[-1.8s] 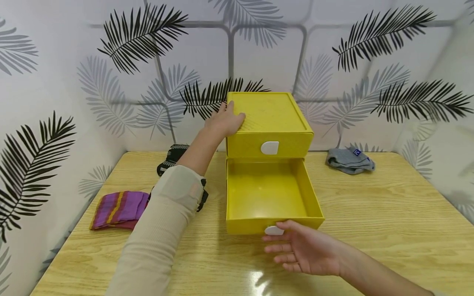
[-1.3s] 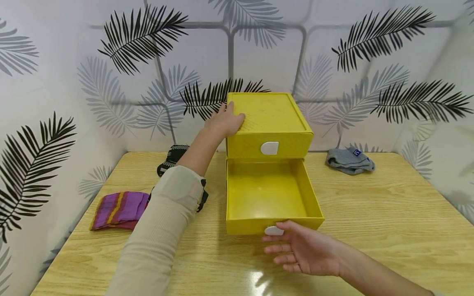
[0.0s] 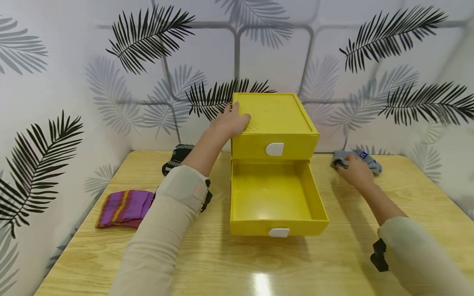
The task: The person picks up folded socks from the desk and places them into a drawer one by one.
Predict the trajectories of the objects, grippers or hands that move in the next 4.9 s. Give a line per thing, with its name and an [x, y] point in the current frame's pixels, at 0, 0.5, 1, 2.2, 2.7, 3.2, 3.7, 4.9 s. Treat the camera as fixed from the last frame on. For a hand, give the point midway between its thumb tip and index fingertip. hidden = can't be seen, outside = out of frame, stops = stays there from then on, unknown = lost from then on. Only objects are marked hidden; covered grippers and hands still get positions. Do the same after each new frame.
gray folded socks with blue label: [358, 160] [351, 161] [347, 177] [346, 176] [348, 176] [349, 179] [322, 190] [280, 194]
right hand: [334, 162] [339, 167] [346, 173] [346, 169] [347, 168] [346, 168] [320, 178] [288, 185]

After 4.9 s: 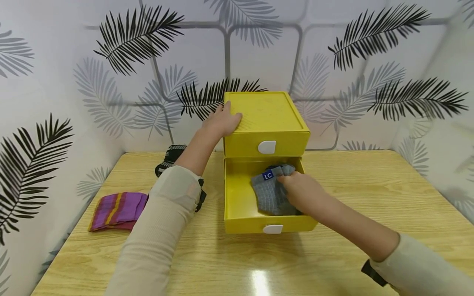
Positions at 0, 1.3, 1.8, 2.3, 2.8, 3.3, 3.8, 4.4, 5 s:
gray folded socks with blue label: [273, 192] [290, 192] stops
black argyle folded socks: hidden hidden [176, 204] [180, 205] [192, 202] [193, 196] [193, 196] [195, 196] [197, 192]
right hand: [280, 182] [287, 109] stops

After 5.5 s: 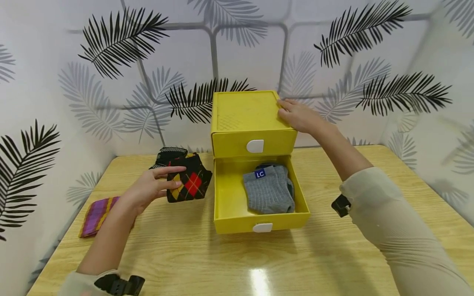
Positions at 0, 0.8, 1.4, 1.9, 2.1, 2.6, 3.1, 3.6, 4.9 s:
black argyle folded socks: [188, 178] [223, 176] [240, 186] [245, 191] [246, 190] [242, 192] [235, 193] [235, 193] hidden
yellow drawer with white handle: [259, 197] [259, 197] [259, 197] [259, 197] [259, 197] [259, 197] [259, 197] [259, 195] [253, 172]
left hand: [190, 173] [219, 170] [242, 182] [245, 189] [244, 189] [247, 188] [282, 236] [272, 217] [262, 172]

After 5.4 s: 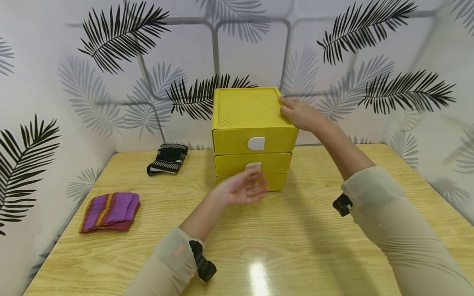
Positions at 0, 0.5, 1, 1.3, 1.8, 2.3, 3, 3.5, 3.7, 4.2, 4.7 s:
yellow drawer with white handle: [259, 183] [252, 182] [251, 187] [252, 191] [253, 198] [254, 205] [258, 213] stops
left hand: [262, 171] [258, 182] [257, 187] [259, 196] [261, 209] [262, 222] [268, 237] [264, 219] [235, 183] [180, 150] [183, 159]

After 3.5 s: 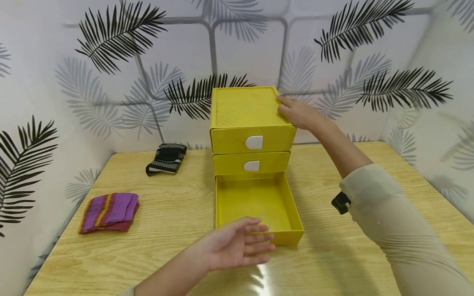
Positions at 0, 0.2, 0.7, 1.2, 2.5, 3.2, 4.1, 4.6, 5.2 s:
black and white striped folded socks: [167, 159] [167, 159] [167, 159] [171, 155] [180, 174] [186, 179] [185, 180] [187, 189] [195, 199]
left hand: [262, 217] [233, 182] [179, 150] [181, 158] [183, 165] [186, 172] [183, 172] [185, 179] [192, 187]

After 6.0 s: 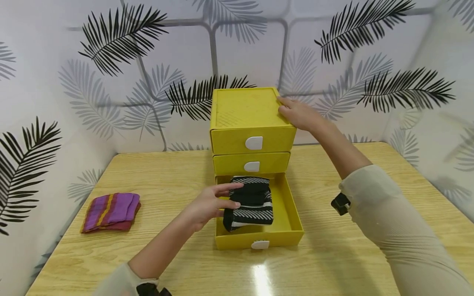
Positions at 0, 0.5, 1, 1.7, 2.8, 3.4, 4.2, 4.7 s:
black and white striped folded socks: [250, 202] [268, 208] [273, 211] stops
purple folded socks with orange stripes: [112, 212] [112, 212] [112, 212] [112, 212] hidden [157, 191] stops
left hand: [242, 191] [261, 197] [266, 203] [239, 192] unknown

